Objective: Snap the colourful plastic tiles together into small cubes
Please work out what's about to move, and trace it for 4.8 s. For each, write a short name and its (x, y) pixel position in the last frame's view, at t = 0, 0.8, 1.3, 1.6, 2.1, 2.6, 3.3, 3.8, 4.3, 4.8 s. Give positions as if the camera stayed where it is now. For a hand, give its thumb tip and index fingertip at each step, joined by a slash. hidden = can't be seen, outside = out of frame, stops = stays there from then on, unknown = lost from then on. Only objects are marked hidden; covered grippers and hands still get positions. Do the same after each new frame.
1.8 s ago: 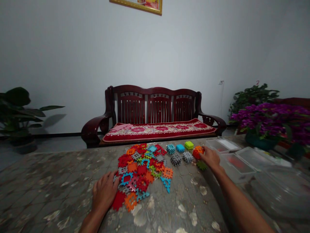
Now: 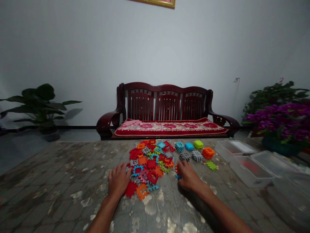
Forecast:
orange perforated square tile: (177, 169) (175, 167) (174, 167) (170, 155) (172, 161) (175, 169) stops
orange tile with cut-out: (142, 191) (142, 191) (142, 191) (142, 191) (142, 191) (142, 191) (142, 186) (158, 162) (160, 163) (187, 146)
blue triangular tile: (178, 176) (176, 173) (176, 174) hidden hidden hidden (177, 184) stops
right hand: (184, 180)/(175, 165) (181, 176)/(175, 165) (179, 168)/(175, 168) (174, 158)/(170, 156) (166, 171)/(163, 164) (157, 168)/(151, 164) (142, 190)/(145, 190) (164, 159)/(161, 161) (164, 169)/(161, 159) (187, 152)/(188, 146)

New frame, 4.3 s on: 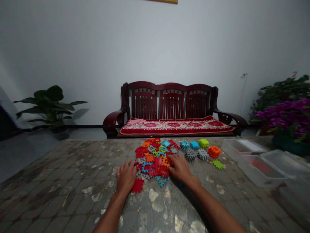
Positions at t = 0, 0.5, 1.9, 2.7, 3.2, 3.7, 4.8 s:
pile of colourful plastic tiles: (155, 163) (155, 163) (155, 163) (155, 163) (156, 162) (160, 160) (159, 168)
orange tile with cut-out: (166, 161) (192, 145) (215, 149) stops
left hand: (133, 167)/(137, 163) (133, 166)/(136, 162) (134, 167)/(138, 163) (133, 162)/(136, 161) (151, 138)/(149, 137) (161, 141)/(158, 140) (174, 143)/(171, 145)
right hand: (169, 167)/(166, 157) (193, 150)/(193, 144) (180, 153)/(176, 150) (163, 161)/(160, 160) (172, 165)/(170, 157) (166, 168)/(166, 157) (170, 164)/(168, 162)

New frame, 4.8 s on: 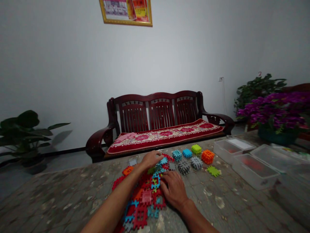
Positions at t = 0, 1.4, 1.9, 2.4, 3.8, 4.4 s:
pile of colourful plastic tiles: (147, 192) (141, 203) (140, 202) (140, 204) (133, 207) (136, 204)
left hand: (164, 156)/(162, 158) (144, 180)/(148, 175) (117, 194)/(112, 187) (117, 183)/(117, 175) (117, 191)/(125, 186) (118, 189)/(125, 186)
right hand: (162, 182)/(160, 180) (168, 176)/(166, 180) (167, 175)/(163, 172) (164, 173)/(160, 171) (140, 183)/(138, 186) (140, 170)/(140, 171)

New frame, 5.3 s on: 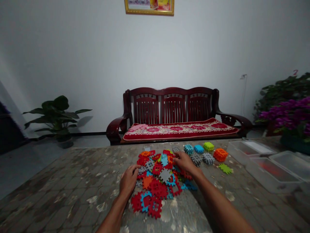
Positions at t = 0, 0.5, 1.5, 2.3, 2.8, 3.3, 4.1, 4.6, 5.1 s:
small orange-red tile: (172, 157) (171, 157) (222, 149) stops
left hand: (136, 169)/(140, 167) (136, 169)/(140, 167) (136, 168)/(139, 168) (136, 169)/(140, 168) (143, 173)/(144, 167) (139, 171)/(142, 168) stops
right hand: (171, 159)/(171, 157) (170, 161)/(171, 157) (221, 150)/(222, 143) (217, 153)/(220, 143) (174, 161)/(170, 159) (168, 170)/(163, 167) (166, 175)/(165, 175) (166, 175)/(164, 175) (179, 162)/(172, 156)

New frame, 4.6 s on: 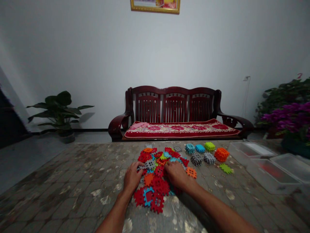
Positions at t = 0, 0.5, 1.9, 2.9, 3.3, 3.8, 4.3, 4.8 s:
green frame tile: hidden (174, 160) (223, 163) (225, 167) (227, 167) stops
left hand: (140, 170)/(144, 166) (140, 170)/(144, 166) (141, 168)/(143, 166) (140, 169)/(143, 166) (140, 170)/(143, 166) (140, 171)/(145, 164) (155, 172)/(155, 164) (159, 207)/(164, 188)
right hand: (168, 172)/(166, 172) (180, 160)/(174, 154) (218, 163)/(221, 158) (225, 170)/(229, 163) (226, 167)/(231, 163) (193, 179)/(190, 168) (189, 183)/(187, 168) (186, 182)/(184, 170)

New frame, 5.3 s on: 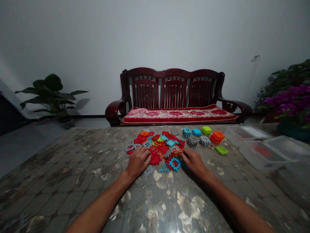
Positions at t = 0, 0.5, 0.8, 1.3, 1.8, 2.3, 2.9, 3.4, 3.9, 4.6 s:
green perforated tile: hidden hidden hidden (182, 151) (180, 153) (185, 154) (186, 152) (207, 141) (225, 145) hidden
left hand: (149, 155)/(151, 157) (168, 170)/(170, 158) (171, 166)/(174, 162) (152, 145)/(150, 141) (128, 147)/(124, 145) (127, 149)/(126, 147) stops
right hand: (180, 153)/(177, 155) (184, 149)/(182, 147) (182, 153)/(183, 152) (180, 154)/(177, 148) (179, 155)/(180, 151) (196, 157)/(191, 148) (187, 157)/(189, 148) (207, 145)/(213, 137) (223, 150)/(231, 142) unknown

